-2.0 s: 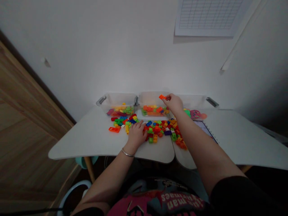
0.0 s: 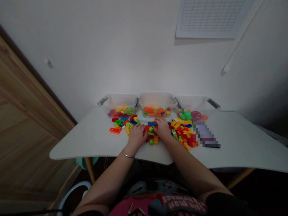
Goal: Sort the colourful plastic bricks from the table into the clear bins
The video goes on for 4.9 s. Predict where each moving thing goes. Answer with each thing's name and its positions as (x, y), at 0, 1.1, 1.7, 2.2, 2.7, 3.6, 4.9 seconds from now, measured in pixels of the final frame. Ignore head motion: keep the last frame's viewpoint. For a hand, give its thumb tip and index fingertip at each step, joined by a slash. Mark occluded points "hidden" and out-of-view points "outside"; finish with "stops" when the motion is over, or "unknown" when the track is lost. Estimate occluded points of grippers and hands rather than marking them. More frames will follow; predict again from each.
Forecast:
blue brick: (152, 124) (165, 99) (157, 105) hidden hidden hidden hidden
small orange brick: hidden hidden hidden hidden (158, 130) (162, 127) (164, 99)
right hand: (153, 126)/(152, 123) (165, 101)/(168, 101) (163, 103)/(164, 102) (158, 126)/(156, 120) (158, 132)/(155, 128) (160, 129)/(158, 126) (161, 100)/(162, 100)

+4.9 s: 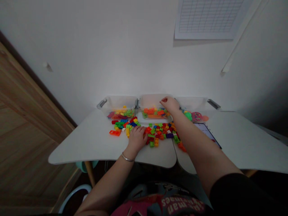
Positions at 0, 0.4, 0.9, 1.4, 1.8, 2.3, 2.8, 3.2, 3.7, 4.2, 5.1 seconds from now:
lime green brick: hidden hidden (153, 132) (154, 130) (161, 128) (170, 98) (162, 101) hidden hidden hidden hidden
red brick: hidden hidden hidden hidden hidden hidden hidden hidden (158, 136) (157, 137) (164, 130)
right hand: (160, 102)/(162, 102) (161, 105)/(160, 103) (154, 133)/(152, 128) (155, 132)/(154, 129) (158, 127)/(158, 125) (168, 100)/(171, 97) (162, 102)/(164, 100) (164, 103)/(164, 101) (152, 137)/(152, 133) (154, 139)/(153, 137) (159, 130)/(159, 128)

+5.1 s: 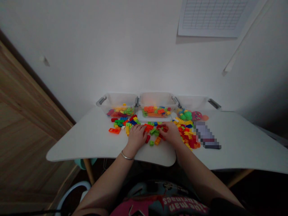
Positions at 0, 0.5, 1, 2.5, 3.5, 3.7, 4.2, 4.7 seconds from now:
red brick: (164, 129) (166, 103) (161, 102) hidden hidden hidden hidden hidden
lime green brick: hidden hidden hidden (159, 127) (162, 124) (167, 113) (164, 98) (163, 100)
right hand: (159, 128)/(159, 127) (166, 106)/(167, 103) (161, 101)/(162, 102) (158, 134)/(158, 130) (162, 127)/(161, 122) (168, 116)/(168, 111) (163, 99)/(165, 97) (162, 101)/(164, 98)

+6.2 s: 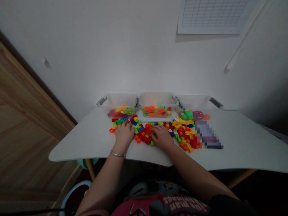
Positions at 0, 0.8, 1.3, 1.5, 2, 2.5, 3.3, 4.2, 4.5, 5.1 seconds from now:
small yellow brick: hidden hidden hidden hidden (135, 123) (124, 97) hidden hidden hidden hidden
left hand: (133, 127)/(131, 123) (134, 124)/(134, 125) (135, 126)/(135, 124) (135, 125)/(135, 125) (135, 123)/(134, 123) (125, 97)/(123, 97) (126, 102)/(126, 102) (153, 132)/(156, 130) (154, 133)/(156, 132) (153, 133)/(152, 130)
right hand: (152, 135)/(149, 131) (153, 133)/(150, 132) (153, 133)/(151, 132) (152, 133)/(151, 132) (153, 133)/(151, 131) (153, 133)/(151, 130) (157, 131)/(152, 129) (163, 130)/(158, 123) stops

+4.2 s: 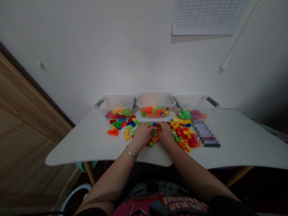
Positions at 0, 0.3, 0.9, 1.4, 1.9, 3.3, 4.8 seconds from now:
left hand: (151, 133)/(154, 130) (152, 133)/(154, 133) (151, 134)/(150, 131) (148, 133)/(149, 131) (148, 127)/(148, 125) (146, 120)/(146, 116) (149, 130)/(148, 124)
right hand: (161, 131)/(156, 123) (162, 131)/(158, 122) (162, 130)/(158, 123) (162, 130)/(157, 123) (161, 129)/(157, 123) (161, 130)/(157, 123) (166, 132)/(160, 130)

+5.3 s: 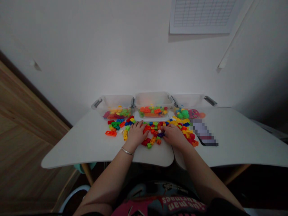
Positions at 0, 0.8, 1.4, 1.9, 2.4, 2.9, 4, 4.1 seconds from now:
purple brick: (161, 134) (167, 93) (157, 100) hidden hidden hidden hidden hidden
small white brick: (160, 131) (160, 131) (160, 131) (160, 131) (161, 132) (162, 133) (162, 98) (162, 98)
right hand: (165, 136)/(162, 132) (166, 97)/(169, 94) (161, 100)/(162, 97) (163, 105)/(163, 100) (160, 131)/(160, 129) (162, 134)/(162, 132) (162, 100)/(164, 99) (162, 99)/(165, 98)

